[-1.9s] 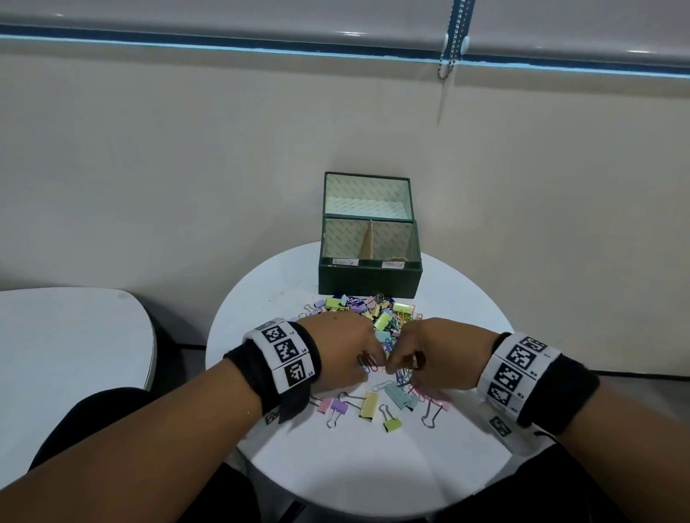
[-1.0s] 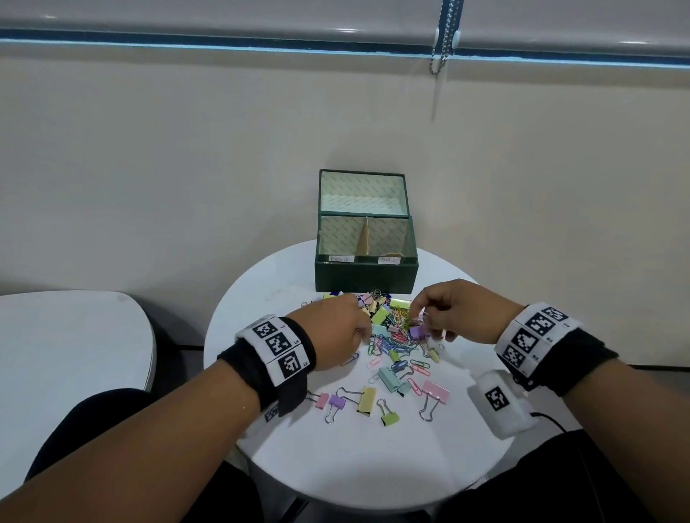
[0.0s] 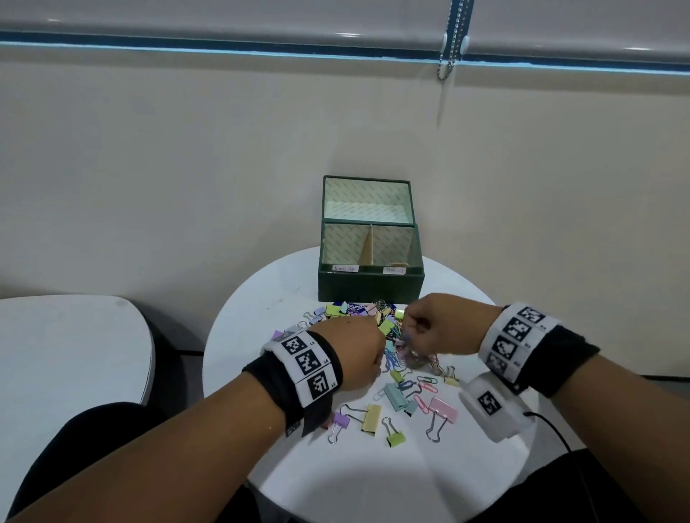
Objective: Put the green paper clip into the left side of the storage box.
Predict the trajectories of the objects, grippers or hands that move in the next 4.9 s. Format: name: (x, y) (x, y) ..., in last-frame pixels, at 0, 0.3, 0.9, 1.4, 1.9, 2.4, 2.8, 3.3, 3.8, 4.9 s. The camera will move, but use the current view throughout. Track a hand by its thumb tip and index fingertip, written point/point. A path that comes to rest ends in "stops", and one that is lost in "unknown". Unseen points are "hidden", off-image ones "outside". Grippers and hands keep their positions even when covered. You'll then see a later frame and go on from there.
left hand: (380, 363)/(372, 365) (386, 368)/(368, 355) (373, 354)/(364, 364) (379, 251)/(376, 263) (398, 241)/(400, 245) (365, 344)/(347, 339) (361, 364)/(352, 352) (319, 329)/(318, 335) (330, 351)/(321, 352) (361, 377)/(351, 365)
right hand: (413, 341)/(418, 343) (409, 252)/(412, 254) (419, 260)/(408, 263) (457, 343)/(441, 338) (432, 330)/(412, 318) (433, 320)/(423, 319) (428, 314)/(427, 315) (444, 308)/(447, 321) (427, 330)/(425, 323) (442, 309)/(448, 318)

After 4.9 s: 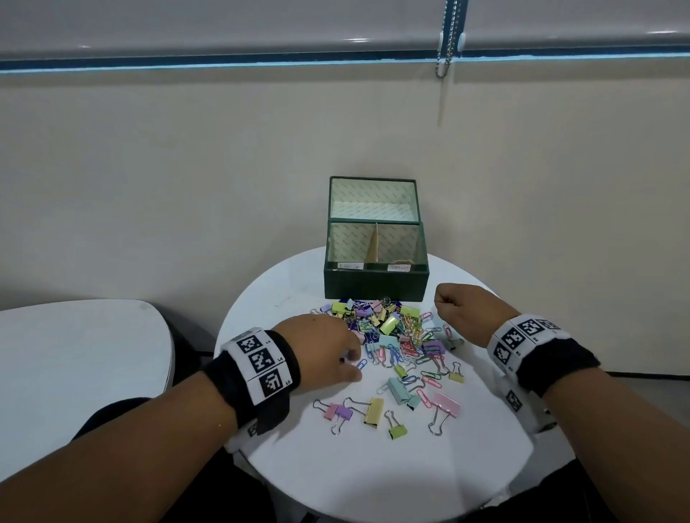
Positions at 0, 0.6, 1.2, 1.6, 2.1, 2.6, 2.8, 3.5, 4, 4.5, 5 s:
light green paper clip: hidden hidden hidden hidden hidden hidden (430, 303) (439, 280) hidden hidden hidden
left hand: (363, 371)/(355, 361) (364, 341)/(366, 350) (392, 235)/(384, 245) (415, 254)/(417, 256) (378, 337)/(392, 330) (413, 359)/(410, 356) (411, 343)/(404, 344) (331, 235)/(331, 244) (334, 317)/(330, 307) (339, 327)/(339, 324) (364, 339)/(360, 318)
right hand: (446, 304)/(451, 314) (400, 239)/(392, 239) (448, 320)/(434, 314) (451, 307)/(447, 317) (434, 321)/(431, 325) (431, 304)/(437, 307) (433, 295)/(442, 301) (443, 276)/(450, 283) (405, 247)/(396, 238) (381, 336)/(363, 321) (390, 334)/(386, 319)

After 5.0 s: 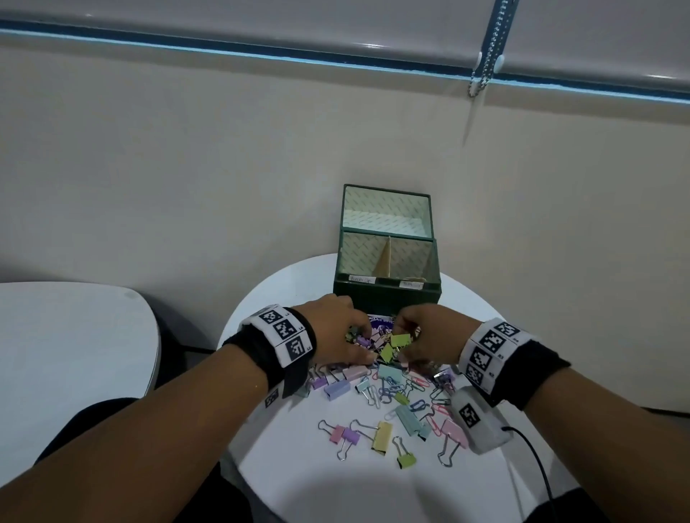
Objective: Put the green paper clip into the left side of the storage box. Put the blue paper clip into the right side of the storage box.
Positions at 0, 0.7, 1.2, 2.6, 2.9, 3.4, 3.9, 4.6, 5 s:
left hand: (375, 358)/(370, 334) (381, 382)/(388, 347) (390, 379)/(395, 331) (408, 349)/(420, 339) (404, 355)/(405, 355) (413, 265)/(404, 270) (404, 284)/(402, 287) (389, 401)/(400, 382) (387, 388)/(399, 384)
right hand: (400, 355)/(397, 338) (416, 363)/(413, 361) (422, 357)/(403, 332) (435, 364)/(428, 359) (445, 360)/(440, 360) (435, 364)/(436, 356) (434, 366)/(439, 366) (412, 262)/(412, 266) (413, 266)/(409, 264)

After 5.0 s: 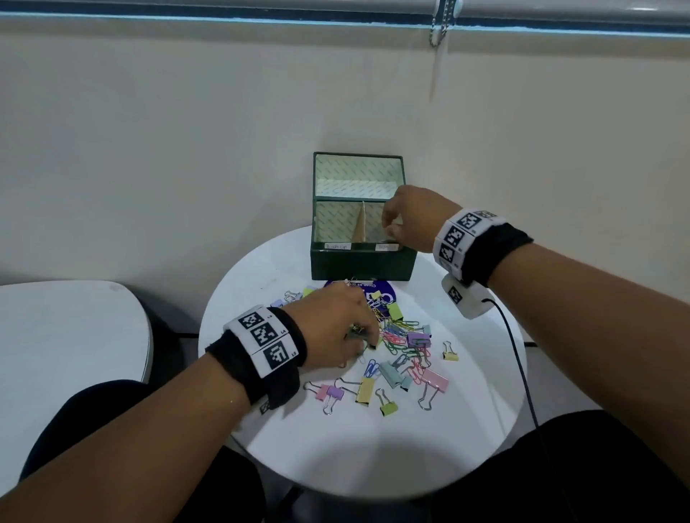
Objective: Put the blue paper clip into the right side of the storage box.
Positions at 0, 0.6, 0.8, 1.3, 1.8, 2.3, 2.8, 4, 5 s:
large yellow binder clip: (364, 390) (364, 390) (364, 390) (364, 390) (352, 407) (353, 413) stops
large teal binder clip: (390, 373) (390, 373) (390, 340) hidden hidden hidden hidden hidden hidden
left hand: (368, 345)/(380, 341) (365, 348)/(359, 352) (353, 329)/(348, 330) (358, 333)/(370, 346) (375, 377)/(381, 375) (369, 365)/(361, 366) (364, 371)/(377, 373) (386, 210)/(379, 220) (384, 390)/(395, 390)
right hand: (387, 228)/(384, 227) (399, 367)/(399, 365) (407, 333)/(414, 335) (409, 369)/(392, 371) (410, 326)/(407, 332) (413, 374)/(411, 378) (393, 257)/(400, 268) (420, 342)/(409, 332) (408, 368)/(406, 343)

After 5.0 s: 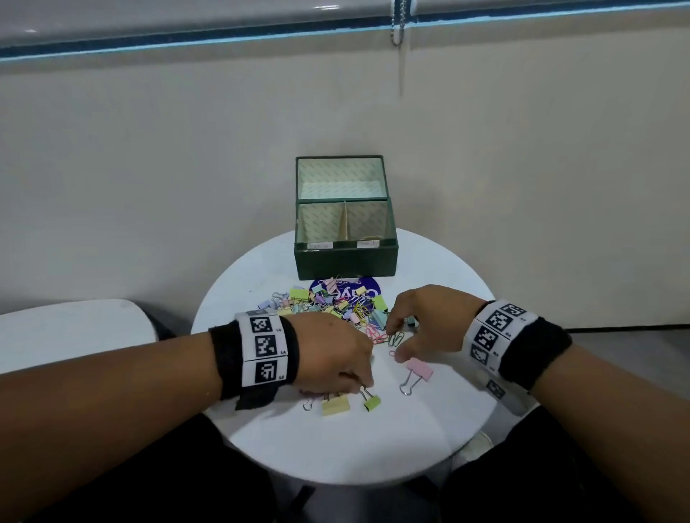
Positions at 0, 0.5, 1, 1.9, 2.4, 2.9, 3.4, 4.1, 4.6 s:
large yellow binder clip: (335, 405) (335, 405) (337, 396) (338, 384) (338, 384) (326, 324) (334, 308) hidden hidden
small purple binder clip: (316, 390) (316, 390) (315, 382) (313, 370) hidden hidden hidden hidden hidden
left hand: (365, 382)/(378, 382) (341, 365)/(349, 365) (335, 370)/(331, 378) (327, 383)/(347, 356) (313, 344)/(341, 342) (324, 342)/(338, 310) (340, 362)/(335, 371) (346, 217)/(342, 226) (372, 313)/(359, 321)
right hand: (390, 360)/(389, 336) (398, 329)/(393, 332) (397, 298)/(374, 290) (382, 332)/(379, 333) (398, 336)/(396, 334) (395, 331)/(398, 328) (377, 231)/(381, 238) (371, 213)/(360, 216) (407, 328)/(415, 329)

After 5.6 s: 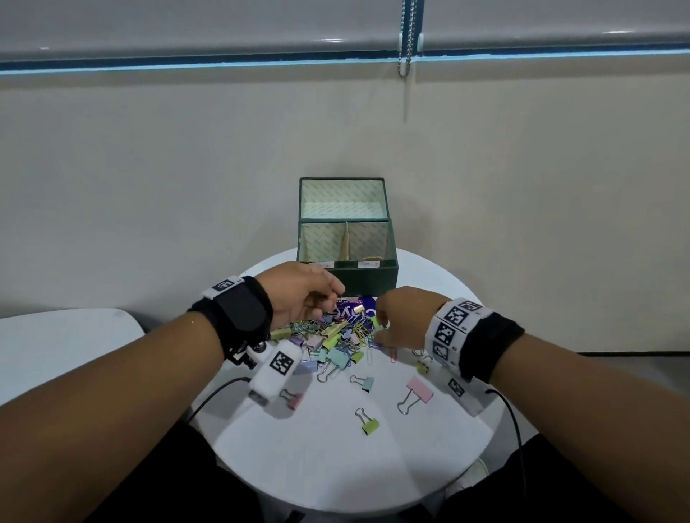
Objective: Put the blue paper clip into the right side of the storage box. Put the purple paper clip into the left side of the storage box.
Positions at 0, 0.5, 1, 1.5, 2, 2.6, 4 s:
small mint binder clip: hidden hidden (402, 314) (378, 247) (381, 245) hidden (409, 301)
left hand: (329, 292)/(342, 292) (376, 350)/(377, 340) (369, 303)/(358, 309) (364, 231)/(356, 236) (357, 233)/(365, 231) (323, 232)/(327, 236) (360, 330)/(358, 331)
right hand: (374, 337)/(385, 329) (396, 326)/(397, 323) (390, 301)/(398, 304) (377, 236)/(387, 240) (382, 231)/(389, 236) (378, 233)/(383, 242) (426, 286)/(422, 277)

